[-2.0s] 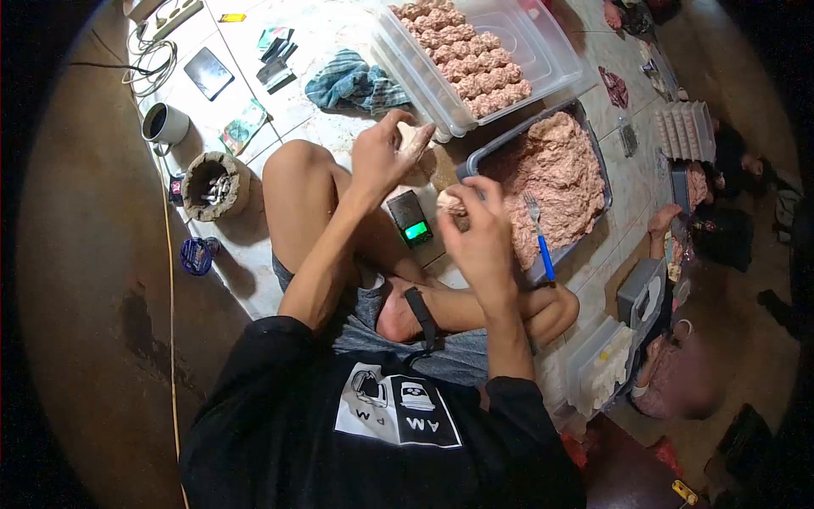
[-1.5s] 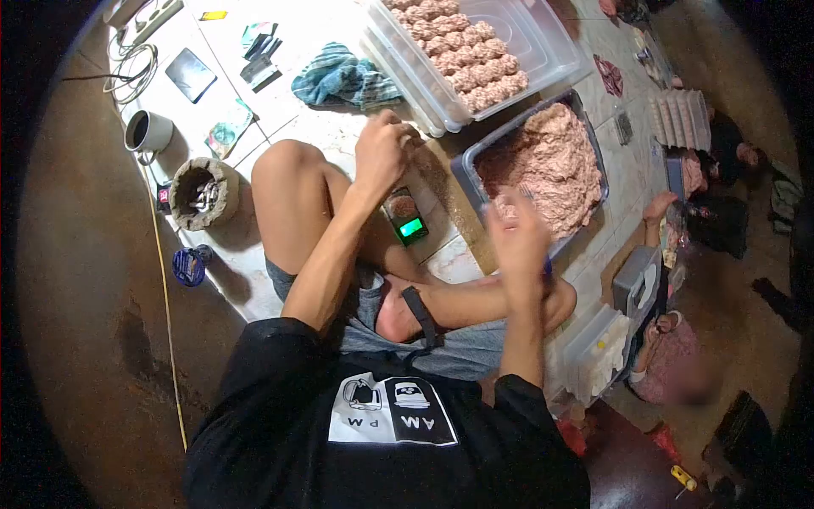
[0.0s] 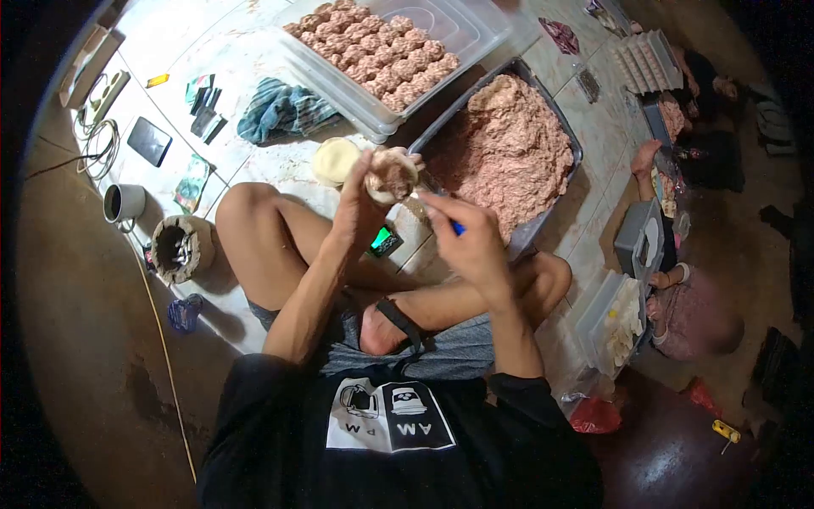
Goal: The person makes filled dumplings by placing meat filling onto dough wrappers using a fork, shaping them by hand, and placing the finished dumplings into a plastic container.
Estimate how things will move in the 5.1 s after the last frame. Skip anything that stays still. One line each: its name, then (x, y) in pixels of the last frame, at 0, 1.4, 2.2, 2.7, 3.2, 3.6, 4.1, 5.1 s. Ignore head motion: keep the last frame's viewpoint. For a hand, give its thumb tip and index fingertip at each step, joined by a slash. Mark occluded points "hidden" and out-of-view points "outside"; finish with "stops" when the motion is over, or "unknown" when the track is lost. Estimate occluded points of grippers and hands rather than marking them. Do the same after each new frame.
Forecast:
blue-handled fork: (439, 214) (413, 207) (477, 183) (416, 209) (393, 212) (454, 194) (491, 193) (448, 218)
meat dumpling in round wrapper: (390, 177) (379, 177) (401, 171) (385, 176) (375, 182) (409, 209) (408, 190) (410, 187)
left hand: (368, 151)/(402, 152) (388, 173)/(392, 158) (407, 162)/(418, 153) (353, 153)/(406, 151) (318, 154)/(386, 152) (389, 166)/(422, 171) (431, 208)/(423, 182) (440, 215)/(421, 179)
right hand: (435, 211)/(424, 193) (428, 224)/(426, 204) (484, 210)/(479, 194) (436, 225)/(427, 202) (415, 233)/(407, 211) (438, 201)/(443, 206) (487, 209)/(491, 193) (471, 247)/(466, 231)

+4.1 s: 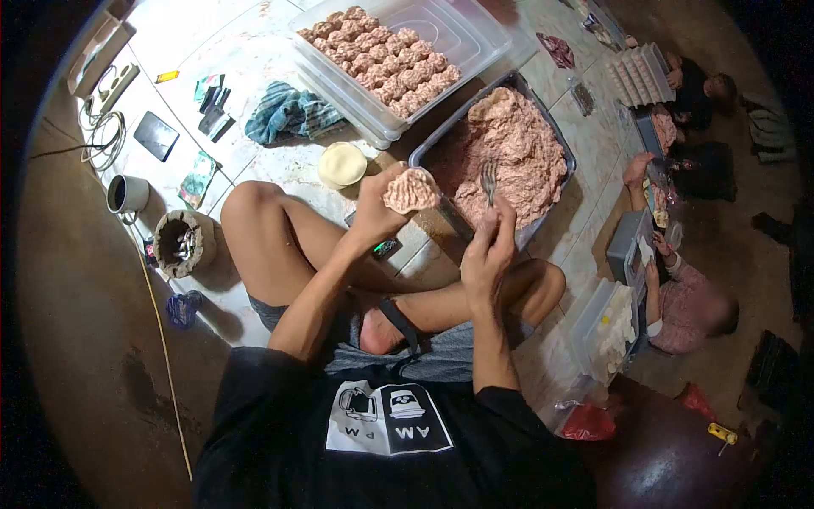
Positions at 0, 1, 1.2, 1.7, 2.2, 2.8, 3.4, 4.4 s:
blue-handled fork: (491, 193) (452, 217) (456, 223) (461, 231) (440, 247) (475, 244) (483, 247) (462, 249)
meat dumpling in round wrapper: (411, 192) (413, 188) (401, 196) (405, 199) (416, 208) (419, 207) (417, 211) (417, 226)
left hand: (432, 209)/(426, 185) (442, 215)/(424, 181) (432, 216)/(423, 193) (443, 222)/(429, 208) (450, 228)/(426, 216) (420, 223)/(419, 205) (415, 226)/(418, 204) (443, 244)/(438, 234)
right hand: (485, 210)/(490, 197) (471, 246)/(466, 231) (463, 244)/(460, 231) (466, 251)/(464, 238) (445, 255)/(447, 242) (474, 246)/(474, 243) (484, 246)/(485, 244) (467, 250)/(466, 245)

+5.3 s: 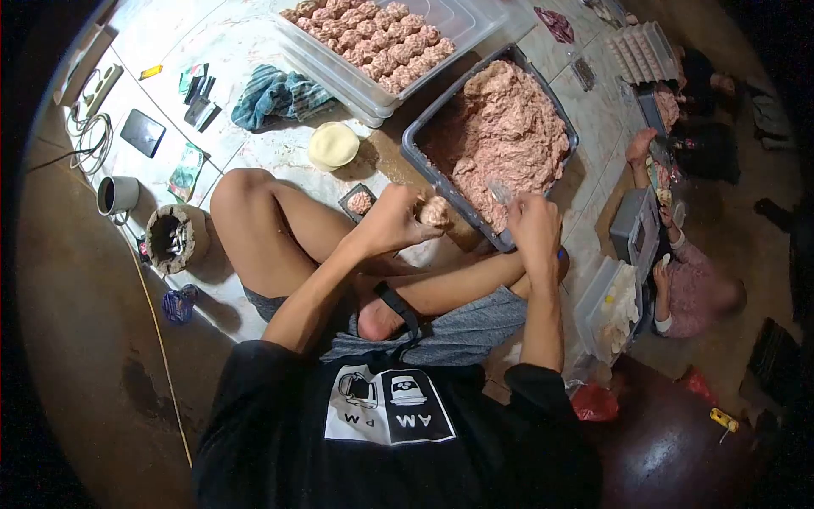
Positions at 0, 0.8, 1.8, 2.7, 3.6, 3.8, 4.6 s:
blue-handled fork: (513, 207) (483, 224) (467, 230) (451, 222) (503, 191) (496, 197) (496, 197)
meat dumpling in round wrapper: (434, 211) (421, 206) (425, 201) (424, 202) (392, 186) (377, 153) (365, 151)
left hand: (446, 227)/(429, 210) (435, 232)/(432, 216) (430, 218)/(426, 193) (425, 221)/(424, 191) (423, 201)/(400, 193) (401, 162)/(380, 153) (392, 156)/(374, 142)
right hand: (515, 195)/(517, 196) (476, 222)/(483, 224) (469, 231)/(473, 233) (458, 222)/(465, 224) (505, 196)/(506, 193) (442, 196)/(435, 174) (372, 218)/(374, 206)

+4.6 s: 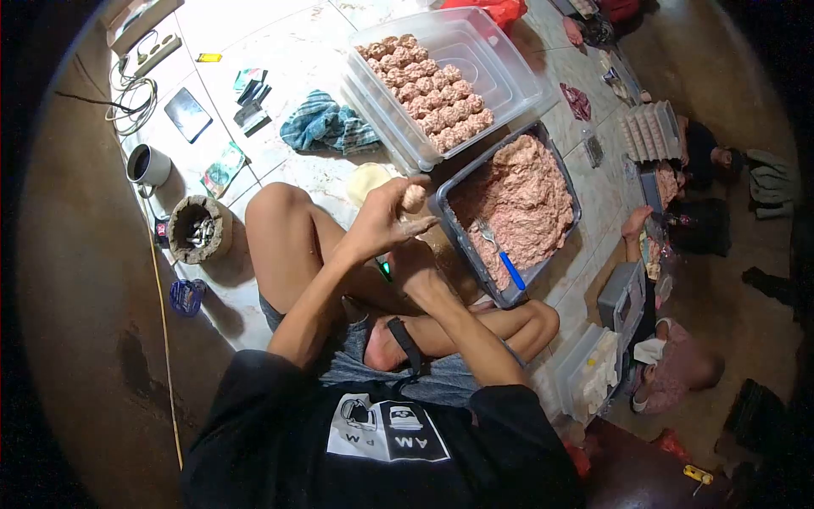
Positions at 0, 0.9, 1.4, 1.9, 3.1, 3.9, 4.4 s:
blue-handled fork: (501, 255) (501, 255) (501, 255) (501, 255) (491, 239) (493, 228) (494, 219)
meat dumpling in round wrapper: (412, 199) (405, 209) (381, 194) (460, 112) hidden hidden hidden
meat dumpling in round wrapper: hidden hidden hidden (379, 171) (369, 174) (424, 218) (408, 204)
left hand: (434, 208)/(422, 193) (431, 228)/(415, 219) (421, 205)/(399, 199) (399, 176)/(386, 156) (359, 151)/(374, 147) (427, 197)/(436, 190) (406, 181)/(419, 179)
right hand: (392, 258)/(395, 248) (417, 32)/(440, 53) (468, 87)/(467, 74) (452, 123)/(455, 97) (498, 247)/(503, 241) (481, 211)/(482, 206) (509, 226)/(503, 212)

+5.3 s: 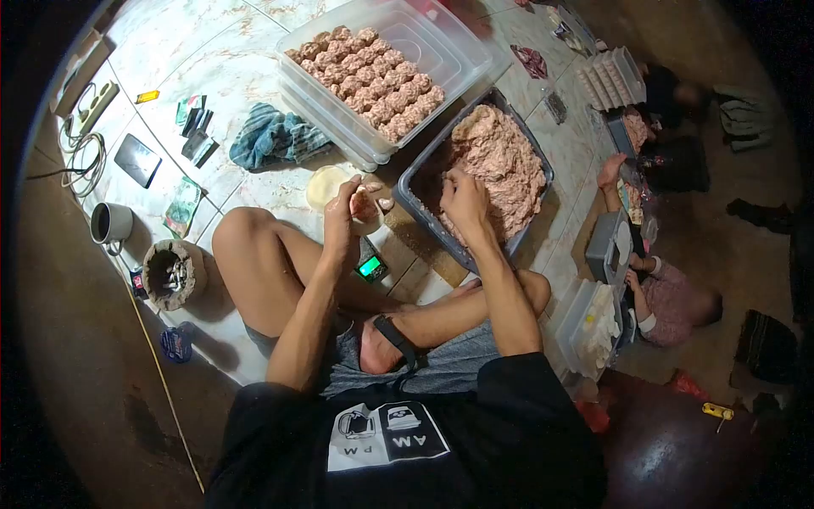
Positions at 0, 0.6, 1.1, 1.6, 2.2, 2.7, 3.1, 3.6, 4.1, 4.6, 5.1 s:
blue-handled fork: (450, 185) (454, 180) (401, 224) (400, 224) (444, 210) (459, 193) (445, 190) (452, 185) (451, 240) (425, 240) (432, 238)
meat dumpling in round wrapper: (362, 206) (348, 203) (346, 201) (353, 207) (402, 233) (368, 207) (360, 206) (367, 206) (388, 229) (394, 227) (382, 222)
left hand: (350, 177)/(375, 189) (327, 176)/(366, 177) (298, 186)/(358, 175) (304, 180)/(370, 181) (386, 195)/(416, 197) (401, 209)/(390, 213) (387, 206)/(375, 210) (398, 210)/(384, 207) (408, 244)/(405, 224) (421, 235)/(403, 227) (421, 240)/(397, 221)
right hand: (450, 184)/(449, 179) (458, 183)/(457, 177) (415, 239)/(411, 231) (406, 232)/(404, 227) (433, 227)/(440, 221) (469, 200)/(467, 197) (445, 188)/(447, 188) (460, 190)/(461, 184) (463, 241)/(462, 233) (423, 252)/(416, 245) (449, 248)/(446, 235)

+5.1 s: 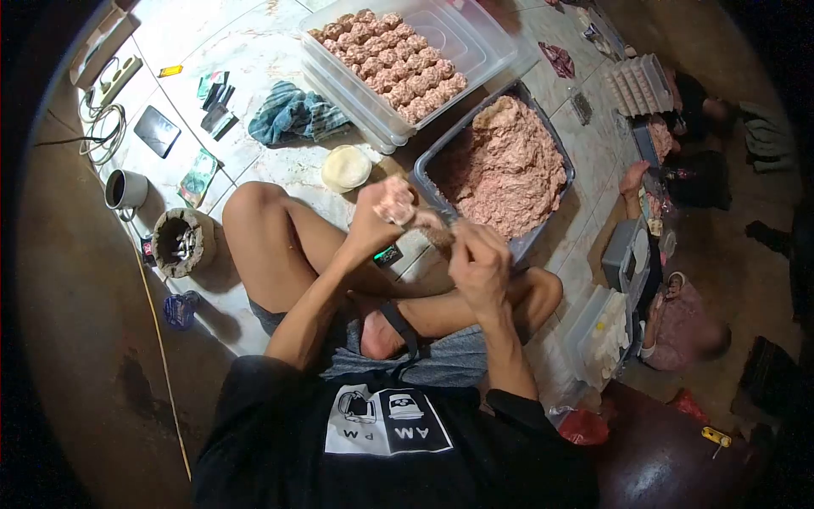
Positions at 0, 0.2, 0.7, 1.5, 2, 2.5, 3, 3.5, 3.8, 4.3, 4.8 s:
blue-handled fork: (445, 225) (452, 220) (437, 238) (475, 228) (465, 238) (458, 233) (500, 208) (451, 238) (500, 214) (463, 226) (443, 238)
meat dumpling in round wrapper: (394, 202) (408, 197) (386, 196) (411, 213) (405, 205) (409, 205) (426, 206) (415, 216) (422, 204) (418, 212) (424, 215)
left hand: (432, 223)/(410, 203) (440, 225)/(422, 199) (430, 211)/(403, 193) (441, 229)/(423, 205) (439, 224)/(416, 210) (436, 214)/(421, 208) (439, 228)/(426, 209) (429, 219)/(420, 208) (439, 226)/(428, 198) (440, 233)/(416, 221) (437, 231)/(427, 214)
right hand: (460, 234)/(458, 220) (463, 245)/(461, 227) (447, 247)/(446, 246) (474, 241)/(470, 241) (467, 246)/(464, 247) (469, 241)/(470, 248) (516, 218)/(513, 223) (467, 237)/(467, 246) (514, 221)/(508, 225) (482, 231)/(478, 235) (458, 243)/(462, 251)

